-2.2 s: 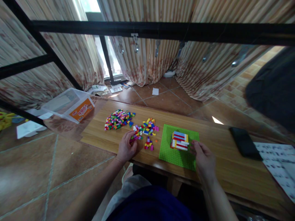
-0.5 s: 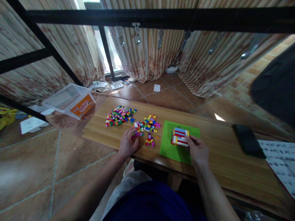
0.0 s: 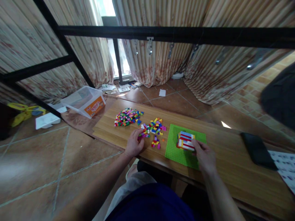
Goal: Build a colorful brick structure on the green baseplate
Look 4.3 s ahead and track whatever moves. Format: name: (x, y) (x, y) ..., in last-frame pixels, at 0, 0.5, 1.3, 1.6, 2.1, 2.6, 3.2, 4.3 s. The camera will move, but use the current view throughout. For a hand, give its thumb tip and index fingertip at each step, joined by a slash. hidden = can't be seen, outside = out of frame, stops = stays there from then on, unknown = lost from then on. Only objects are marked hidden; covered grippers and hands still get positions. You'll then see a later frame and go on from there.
yellow brick: hidden hidden hidden hidden hidden hidden (153, 117) (189, 152)
left hand: (142, 139)/(145, 132) (139, 140)/(142, 131) (143, 138)/(144, 134) (152, 124)/(152, 120) (155, 122)/(154, 119) (150, 120)/(152, 121) (151, 119)/(153, 117) (184, 151)/(190, 151)
right hand: (192, 139)/(192, 141) (189, 140)/(191, 140) (199, 147)/(197, 148) (201, 149)/(196, 149) (201, 148)/(195, 149) (200, 149)/(194, 149) (200, 148)/(194, 148) (192, 154)/(187, 151)

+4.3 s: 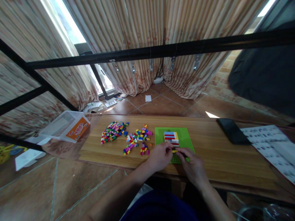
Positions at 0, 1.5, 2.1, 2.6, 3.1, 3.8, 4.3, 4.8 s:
yellow brick: (174, 151) (175, 141) stops
magenta brick: (148, 153) (148, 153) (148, 153) (148, 153) (148, 153) (149, 155) (155, 157) (161, 155)
left hand: (170, 152)/(176, 149) (174, 155)/(173, 142) (171, 156)/(173, 142) (158, 159)/(159, 149) (143, 154)/(143, 146) (141, 151)/(141, 146) (154, 156)/(156, 156) (160, 156)/(162, 154)
right hand: (177, 153)/(174, 151) (177, 140)/(177, 140) (177, 140)/(178, 140) (181, 144)/(181, 144) (148, 154)/(148, 152) (150, 155)/(147, 157) (156, 159)/(152, 154) (162, 157)/(161, 156)

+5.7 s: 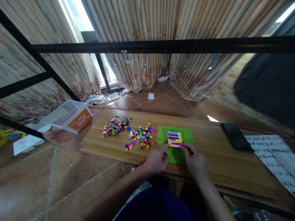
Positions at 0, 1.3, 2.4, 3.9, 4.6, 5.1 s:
left hand: (168, 157)/(171, 146) (178, 160)/(179, 145) (176, 157)/(178, 142) (149, 138)/(150, 130) (153, 132)/(155, 131) (158, 135)/(158, 134)
right hand: (184, 146)/(182, 146) (182, 141)/(180, 143) (180, 140)/(180, 142) (190, 143)/(185, 145) (188, 146)/(184, 147) (189, 145)/(185, 146)

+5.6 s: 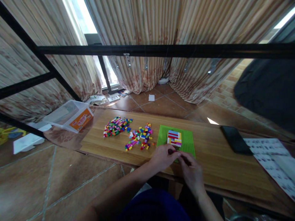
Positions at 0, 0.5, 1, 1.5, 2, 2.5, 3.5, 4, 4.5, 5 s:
magenta brick: (178, 153) (180, 148) (179, 144) stops
left hand: (179, 153)/(177, 155) (177, 148)/(181, 149) (175, 151)/(178, 146) (175, 154)/(178, 145) (173, 155)/(177, 143) (167, 157)/(169, 146) (142, 151)/(143, 151) stops
right hand: (178, 156)/(176, 153) (181, 149)/(179, 147) (181, 146)/(181, 146) (181, 145)/(181, 145) (180, 144)/(180, 144) (184, 146)/(185, 146) (152, 139)/(149, 137) (151, 139)/(147, 137) (149, 142)/(146, 140) (148, 143)/(146, 142)

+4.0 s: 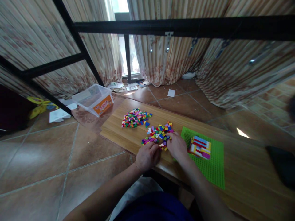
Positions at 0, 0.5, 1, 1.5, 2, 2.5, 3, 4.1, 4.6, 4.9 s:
small light blue brick: hidden hidden hidden (167, 144) (180, 152) (199, 159) (207, 154) stops
left hand: (159, 150)/(160, 150) (159, 149)/(160, 149) (159, 149)/(160, 148) (157, 148)/(160, 148) (174, 152)/(178, 148) (190, 157)/(191, 157) (200, 153)/(201, 151) (199, 152)/(199, 149) (200, 152)/(198, 153) (200, 152)/(198, 154)
right hand: (170, 139)/(165, 136) (167, 141)/(164, 139) (166, 142)/(164, 141) (167, 143)/(164, 142) (177, 150)/(176, 147) (198, 160)/(195, 156) (224, 171)/(220, 167) (203, 148)/(203, 147) (205, 147)/(203, 147) (202, 147)/(202, 147)

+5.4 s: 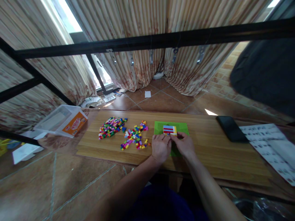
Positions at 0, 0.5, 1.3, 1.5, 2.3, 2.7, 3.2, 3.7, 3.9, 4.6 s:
green baseplate with brick structure: (171, 138) (170, 140) (171, 141) (172, 143) stops
left hand: (170, 139)/(170, 141) (170, 144)/(169, 145) (170, 145)/(169, 146) (171, 146)/(170, 147) (172, 147)/(171, 148) (171, 147)/(171, 148) (155, 153)/(158, 148) (132, 151)/(134, 149) (125, 151)/(125, 147) (142, 145)/(142, 141)
right hand: (171, 134)/(173, 133) (174, 139)/(173, 143) (172, 132)/(170, 130) (173, 133)/(171, 132) (167, 129)/(166, 134) (166, 129)/(166, 134) (189, 134)/(188, 133) (191, 139)/(190, 138) stops

